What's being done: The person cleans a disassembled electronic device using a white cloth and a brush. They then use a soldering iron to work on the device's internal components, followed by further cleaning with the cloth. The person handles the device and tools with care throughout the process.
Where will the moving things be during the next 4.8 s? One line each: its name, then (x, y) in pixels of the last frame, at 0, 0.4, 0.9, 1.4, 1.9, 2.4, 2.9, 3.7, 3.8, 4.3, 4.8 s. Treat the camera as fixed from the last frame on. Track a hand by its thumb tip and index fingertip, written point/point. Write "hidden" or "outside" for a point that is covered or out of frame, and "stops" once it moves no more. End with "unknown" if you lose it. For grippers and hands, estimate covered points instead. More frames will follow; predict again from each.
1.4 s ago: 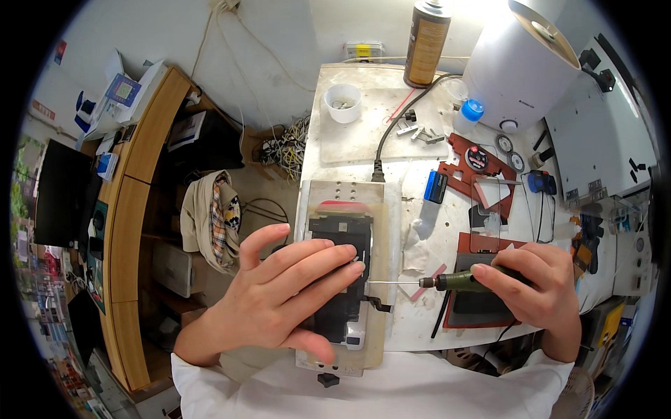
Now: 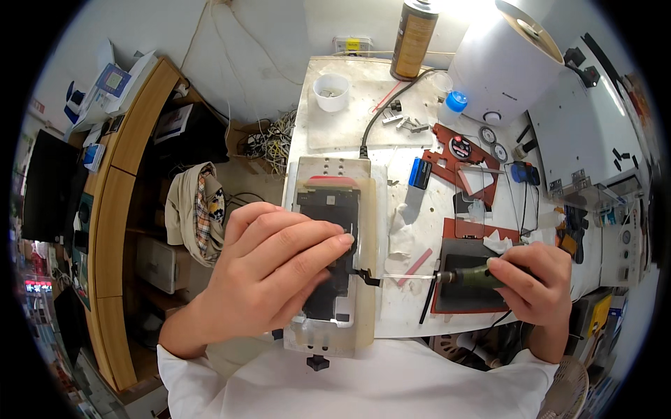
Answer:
green rotary tool: (477, 278) (440, 335) (452, 307) (449, 300) (448, 297) (446, 299) (447, 307) (446, 308) (447, 308) (444, 312) (451, 311)
left hand: (335, 289)/(336, 240) (332, 343)/(328, 335) (325, 338)/(319, 271) (323, 348)/(321, 268) (328, 336)/(317, 267) unknown
right hand: (494, 281)/(487, 264) (469, 334)/(451, 326) (481, 322)/(472, 300) (481, 322)/(468, 293) (480, 319)/(467, 291) (478, 321)/(465, 293) (472, 325)/(461, 298) (471, 317)/(460, 300) stops

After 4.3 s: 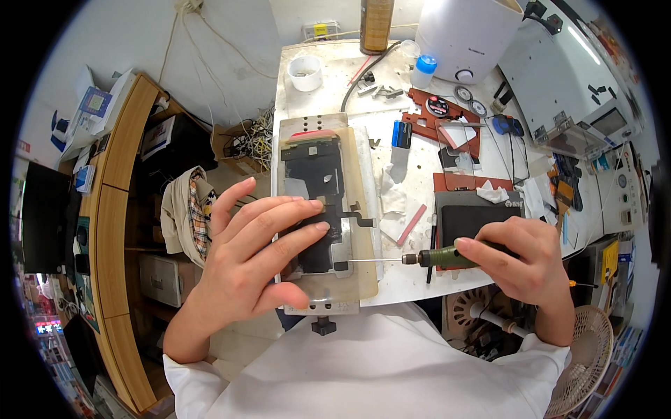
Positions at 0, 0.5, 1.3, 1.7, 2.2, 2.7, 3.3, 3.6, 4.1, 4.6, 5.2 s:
green rotary tool: (449, 258) (456, 255) (512, 259) (359, 351) (467, 246) (383, 70) (471, 156) (458, 157) (457, 168) (450, 195) (451, 200)
swivelling clamp plate with phone screen: (318, 212) (318, 212) (318, 212) (318, 212) (339, 197) (320, 176) (325, 179) stops
left hand: (313, 321)/(311, 229) (221, 256)/(282, 191) (248, 119)/(255, 98) (277, 313)/(246, 295) (253, 296)/(238, 278) (195, 258)/(194, 212) (334, 281)/(324, 176) (328, 282)/(323, 178) (326, 286)/(323, 176) unknown
right hand: (478, 264)/(460, 240) (482, 261)/(464, 239) (463, 289)/(482, 271) (324, 344)/(362, 337) (424, 244)/(443, 250) (375, 93)/(374, 95) (488, 173)/(473, 130) (480, 172)/(464, 134) (479, 185)/(462, 145) (477, 205)/(457, 167) (478, 211)/(459, 178)

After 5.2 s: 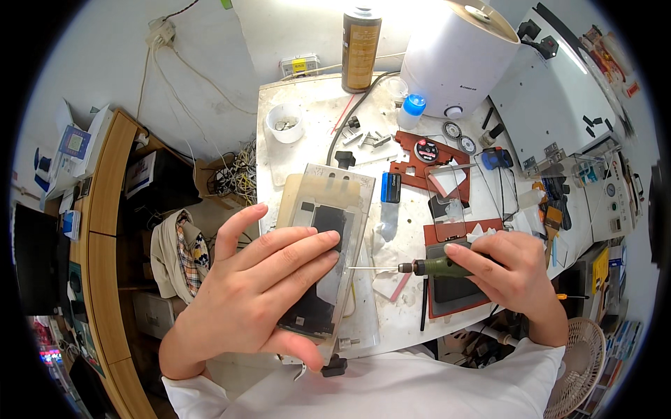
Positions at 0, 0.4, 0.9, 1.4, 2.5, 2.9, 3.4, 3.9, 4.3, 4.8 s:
green rotary tool: (442, 267) (442, 275) (444, 275) (442, 281) (441, 291) (441, 297) (439, 296) (436, 295) (438, 299) (439, 301)
right hand: (469, 271)/(451, 250) (472, 275)/(450, 255) (474, 277)/(450, 258) (472, 283)/(448, 264) (469, 295)/(449, 282) (469, 299)/(448, 285) (468, 297)/(446, 282) (467, 296)/(444, 282) (470, 299)/(448, 285) (469, 304)/(451, 288)

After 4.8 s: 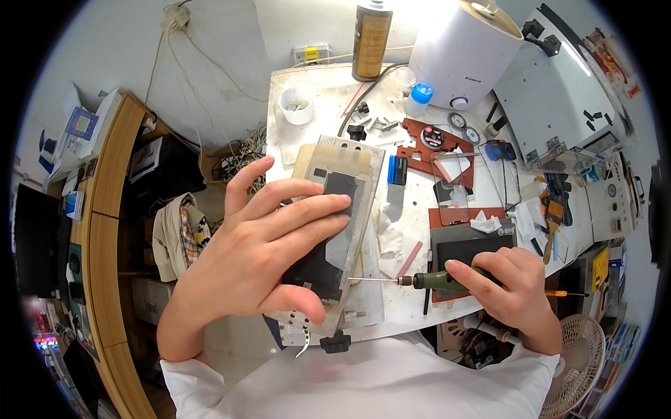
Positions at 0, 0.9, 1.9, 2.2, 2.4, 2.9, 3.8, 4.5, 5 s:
green rotary tool: (443, 281) (488, 301) (539, 233) (553, 240) (575, 241) (543, 215) (549, 242) stops
white cleaning cloth: (485, 222) (485, 222) (485, 222) (485, 222) (485, 222) (485, 222) (409, 289) (422, 333) (423, 210)
left hand: (328, 345)/(328, 220) (181, 345)/(177, 340) (281, 304)/(281, 293) (278, 296)/(275, 285) (280, 290)/(276, 278) (278, 290)/(275, 279) (292, 392)/(273, 385) (401, 337)/(407, 325) (370, 359)/(366, 335)
right hand: (473, 284)/(456, 264) (479, 319)/(493, 277) (528, 231)/(539, 222) (547, 244)/(556, 236) (568, 244)/(577, 238) (534, 218)/(541, 211) (433, 290)/(431, 287) (439, 341)/(426, 334) (437, 230)/(437, 219)

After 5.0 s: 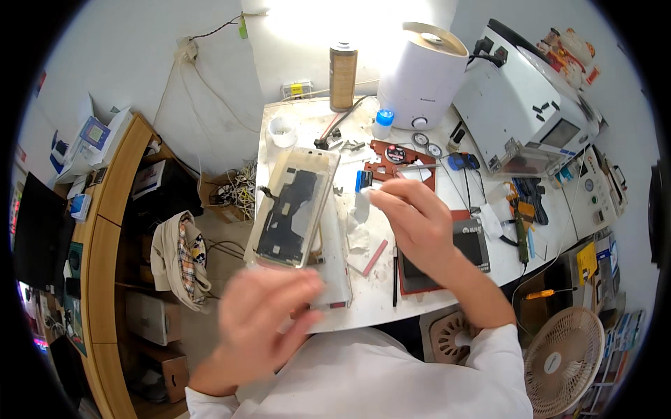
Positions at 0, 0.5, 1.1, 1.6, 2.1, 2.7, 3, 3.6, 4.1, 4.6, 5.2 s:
white cleaning cloth: (368, 194) (340, 210) (346, 189) (338, 235) (335, 245) (328, 264) (329, 269) (328, 278) (296, 264) (311, 264) (315, 266)
left hand: (327, 317)/(318, 284) (299, 311)/(288, 240) (293, 316)/(287, 242) (290, 319)/(285, 241) (293, 311)/(284, 240) (289, 316)/(285, 237) (289, 315)/(286, 237) (279, 313)/(287, 235) (198, 263)/(269, 213) (216, 269)/(273, 207) (218, 269)/(275, 206)
right hand: (384, 213)/(378, 198) (354, 211)/(336, 198) (359, 209)/(340, 195) (349, 237)/(330, 228) (345, 248)/(328, 242) (345, 252)/(325, 247) (347, 260)/(328, 256) (343, 269)/(327, 265) (306, 262)/(295, 259) (319, 266)/(303, 263) (325, 270)/(306, 266)

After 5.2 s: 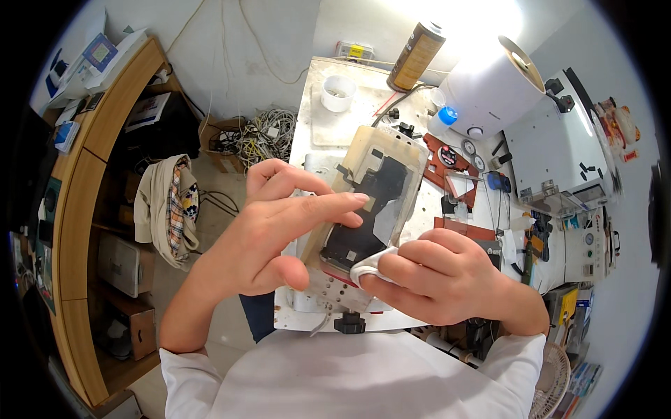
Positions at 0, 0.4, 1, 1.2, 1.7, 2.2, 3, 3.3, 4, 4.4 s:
white cleaning cloth: (366, 268) (391, 274) (474, 137) (450, 113) (452, 112) (348, 263) (369, 266) (401, 243) (410, 200) (372, 150)
left hand: (306, 302)/(348, 194) (308, 299)/(348, 193) (224, 265)/(306, 185) (177, 258)/(249, 188) (158, 252)/(202, 209) (181, 260)/(220, 221) (181, 258)/(217, 222) (182, 257)/(218, 219) (266, 343)/(302, 247) (317, 346)/(336, 251)
right hand: (388, 281)/(372, 276) (411, 282)/(392, 278) (481, 154)/(473, 138) (462, 125)/(453, 115) (462, 123)/(454, 112) (375, 274)/(358, 265) (395, 277)/(380, 271) (417, 257)/(403, 251) (428, 196)/(419, 187) (398, 165)/(378, 153)

